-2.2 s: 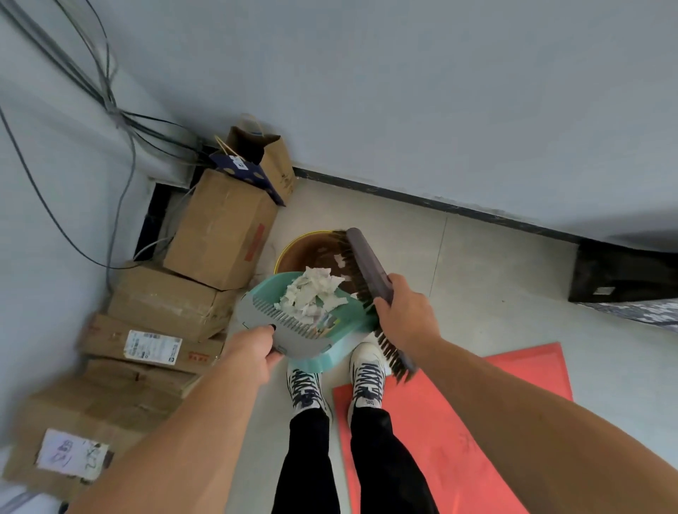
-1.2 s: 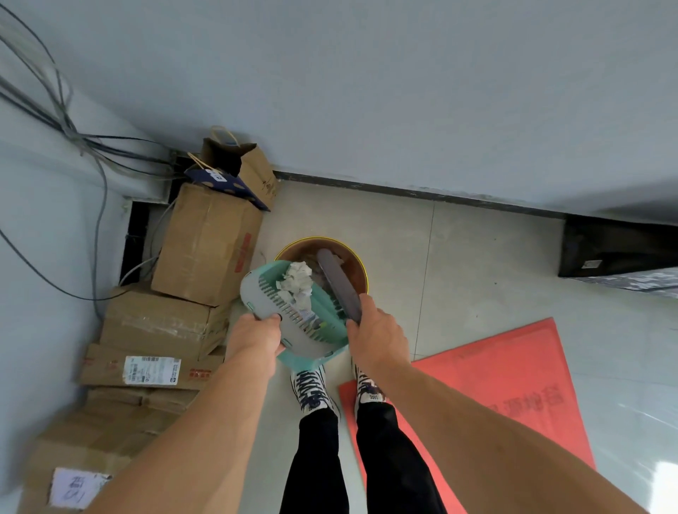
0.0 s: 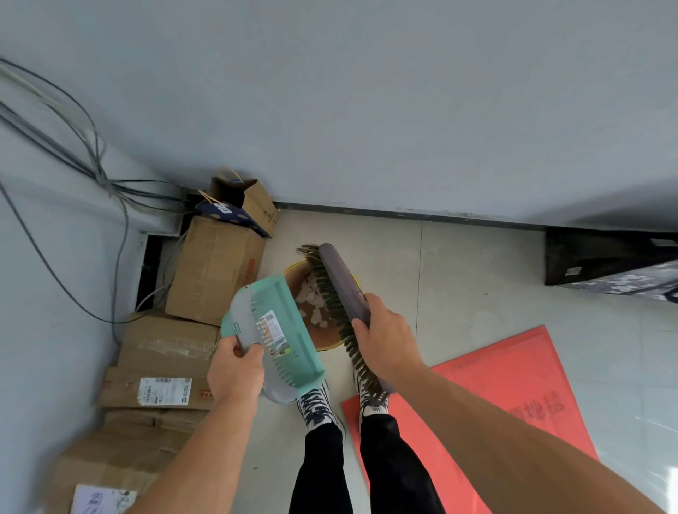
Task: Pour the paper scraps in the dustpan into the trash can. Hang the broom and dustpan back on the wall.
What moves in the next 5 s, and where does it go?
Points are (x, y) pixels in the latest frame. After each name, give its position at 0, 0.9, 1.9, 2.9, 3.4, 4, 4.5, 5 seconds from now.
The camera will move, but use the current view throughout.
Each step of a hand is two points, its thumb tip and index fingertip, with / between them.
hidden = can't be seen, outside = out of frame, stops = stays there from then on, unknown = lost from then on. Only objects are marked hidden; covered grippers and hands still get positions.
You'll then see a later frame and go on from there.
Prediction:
green dustpan with grey top: (275, 339) (196, 325) hidden hidden hidden hidden hidden hidden
purple broom head with brown bristles: (344, 307) (555, 317) hidden hidden hidden hidden hidden hidden
left hand: (256, 348)/(253, 347) outside unknown
right hand: (357, 315)/(364, 302) outside unknown

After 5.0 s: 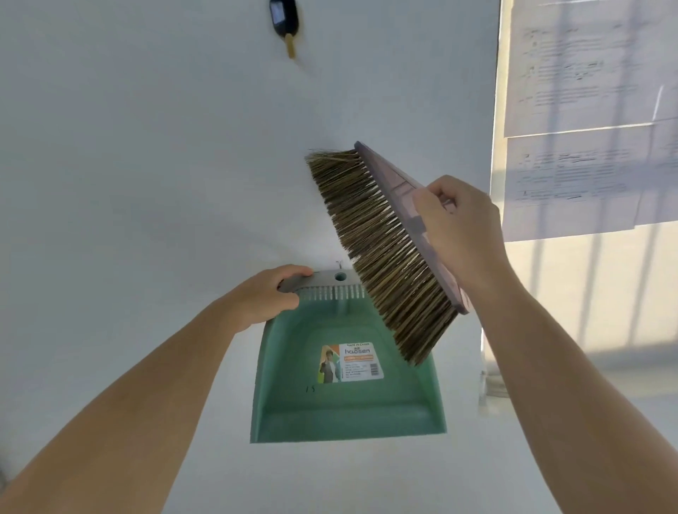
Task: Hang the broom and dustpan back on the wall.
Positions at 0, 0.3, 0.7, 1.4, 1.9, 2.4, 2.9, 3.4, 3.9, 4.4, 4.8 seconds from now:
purple broom head with brown bristles: (390, 244) (388, 241) (385, 240) (359, 245) (341, 226) (333, 234) (333, 236) (333, 237) (337, 236) (325, 239) (329, 241)
left hand: (295, 301)/(315, 273) (293, 310)/(310, 280) (292, 306)/(313, 275) (254, 251)/(240, 215) (279, 228)/(290, 167) (291, 234)/(290, 196) (292, 235)/(287, 202) (301, 237)/(288, 201) (303, 229)/(290, 196) (281, 230)/(257, 186) (238, 305)/(195, 228)
right hand: (419, 191)/(409, 201) (423, 188)/(413, 196) (423, 192)/(413, 198) (370, 208)/(380, 159) (328, 196)/(321, 174) (348, 206)/(339, 180) (354, 212)/(346, 175) (353, 212)/(349, 170) (356, 203)/(356, 171) (348, 209)/(353, 171) (320, 302)/(337, 219)

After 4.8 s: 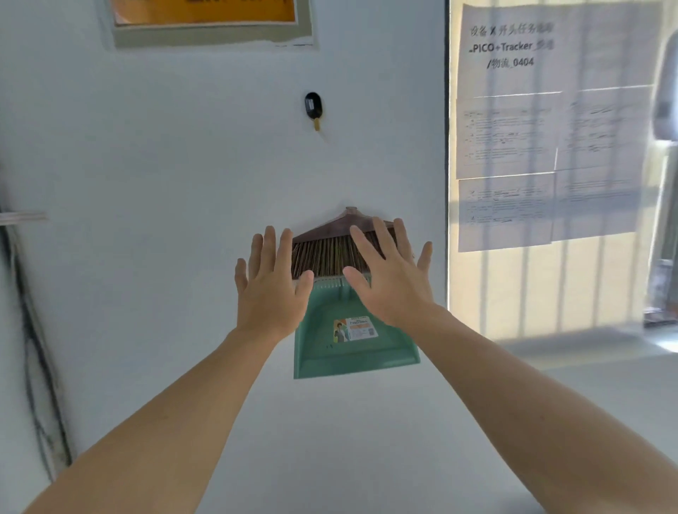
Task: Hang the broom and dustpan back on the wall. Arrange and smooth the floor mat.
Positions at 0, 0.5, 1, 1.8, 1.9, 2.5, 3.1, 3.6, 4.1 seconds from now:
left hand: (305, 268)/(283, 229) (374, 455)/(339, 394) outside unknown
right hand: (348, 266)/(355, 226) (422, 445)/(427, 375) outside outside outside outside outside outside outside

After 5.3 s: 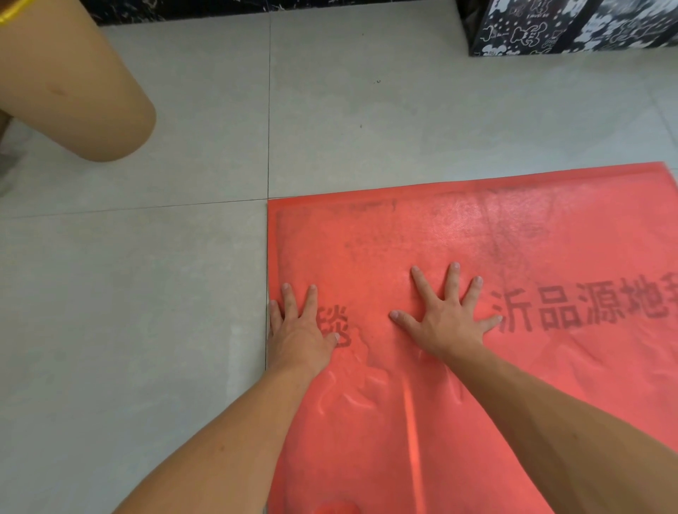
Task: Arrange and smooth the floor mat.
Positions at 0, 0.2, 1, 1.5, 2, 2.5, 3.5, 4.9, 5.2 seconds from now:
red floor mat: (487, 339) (489, 341) (485, 336) (437, 323) (418, 321) (409, 322) (455, 321) (489, 328) (486, 331)
left hand: (337, 329)/(309, 279) (335, 329)/(308, 279) (339, 330)/(310, 278) (337, 330)/(310, 279) (337, 330)/(312, 279) (336, 327)/(311, 277) (334, 327)/(308, 276) (403, 234)/(378, 198) (436, 231)/(416, 176)
right hand: (390, 311)/(415, 268) (389, 311)/(415, 268) (353, 292)/(371, 244) (291, 248)/(298, 200) (261, 236)/(282, 191) (259, 235)/(275, 189) (312, 222)/(323, 190) (445, 211)/(461, 182) (446, 211)/(461, 181)

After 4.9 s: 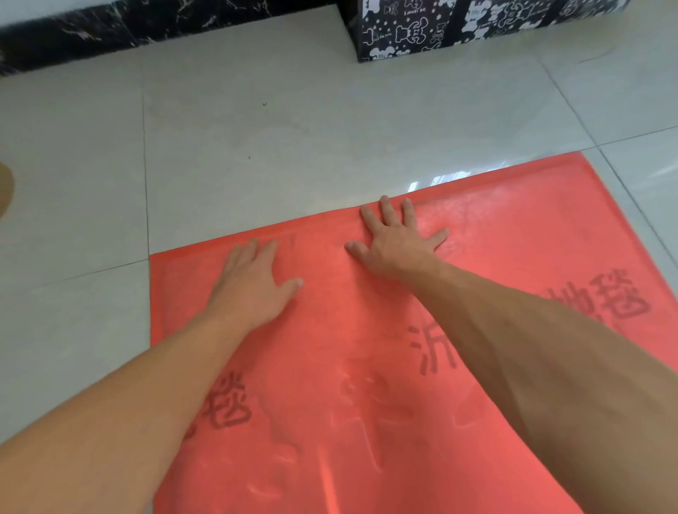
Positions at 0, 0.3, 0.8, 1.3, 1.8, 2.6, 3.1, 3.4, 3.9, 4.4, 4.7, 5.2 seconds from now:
red floor mat: (408, 371) (409, 376) (402, 375) (398, 373) (397, 375) (389, 379) (396, 377) (399, 374) (399, 368) (412, 367) (415, 365) (384, 361)
left hand: (299, 277)/(270, 237) (343, 262)/(313, 204) (344, 278)/(312, 211) (342, 277)/(314, 212) (342, 278)/(313, 212) (342, 279)/(313, 213) (343, 277)/(313, 211) (344, 277)/(314, 211) (351, 287)/(350, 233) (252, 398)/(208, 331) (252, 399)/(211, 330) (251, 404)/(216, 338)
right hand: (347, 239)/(363, 202) (350, 238)/(364, 201) (364, 226)/(374, 195) (439, 210)/(450, 183) (453, 199)/(463, 178) (517, 176)/(549, 156) (480, 196)/(509, 168) (415, 270)/(453, 214) (413, 271)/(455, 212) (420, 270)/(458, 214) (359, 269)/(321, 227) (202, 337)/(152, 311)

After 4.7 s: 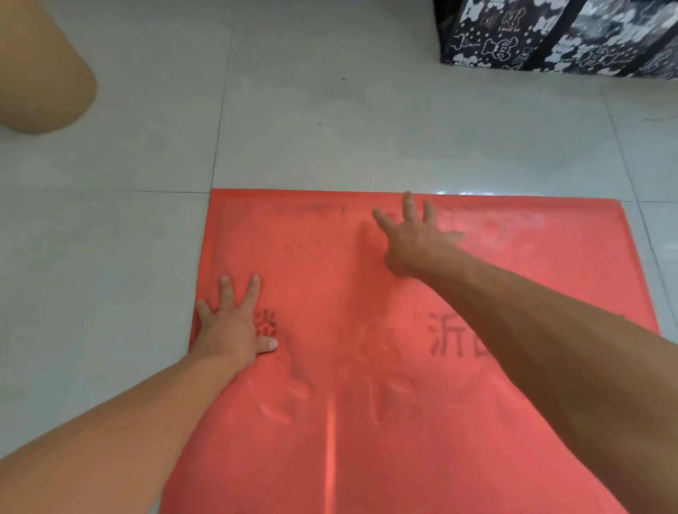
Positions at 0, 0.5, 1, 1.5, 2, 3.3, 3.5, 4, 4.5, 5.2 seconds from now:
red floor mat: (422, 350) (397, 339) (389, 346) (394, 358) (391, 360) (394, 367) (396, 369) (407, 382) (407, 382) (428, 389)
left hand: (276, 340)/(253, 272) (275, 344)/(256, 279) (209, 280)/(205, 238) (191, 342)/(196, 296) (168, 442)/(180, 383) outside outside outside outside outside
right hand: (399, 252)/(374, 206) (245, 275)/(206, 241) (262, 273)/(212, 230) (271, 273)/(213, 234) (268, 273)/(211, 232) (238, 414)/(204, 356) (239, 413)/(205, 355) (242, 428)/(239, 396) (382, 483)/(385, 449) outside/(457, 505)

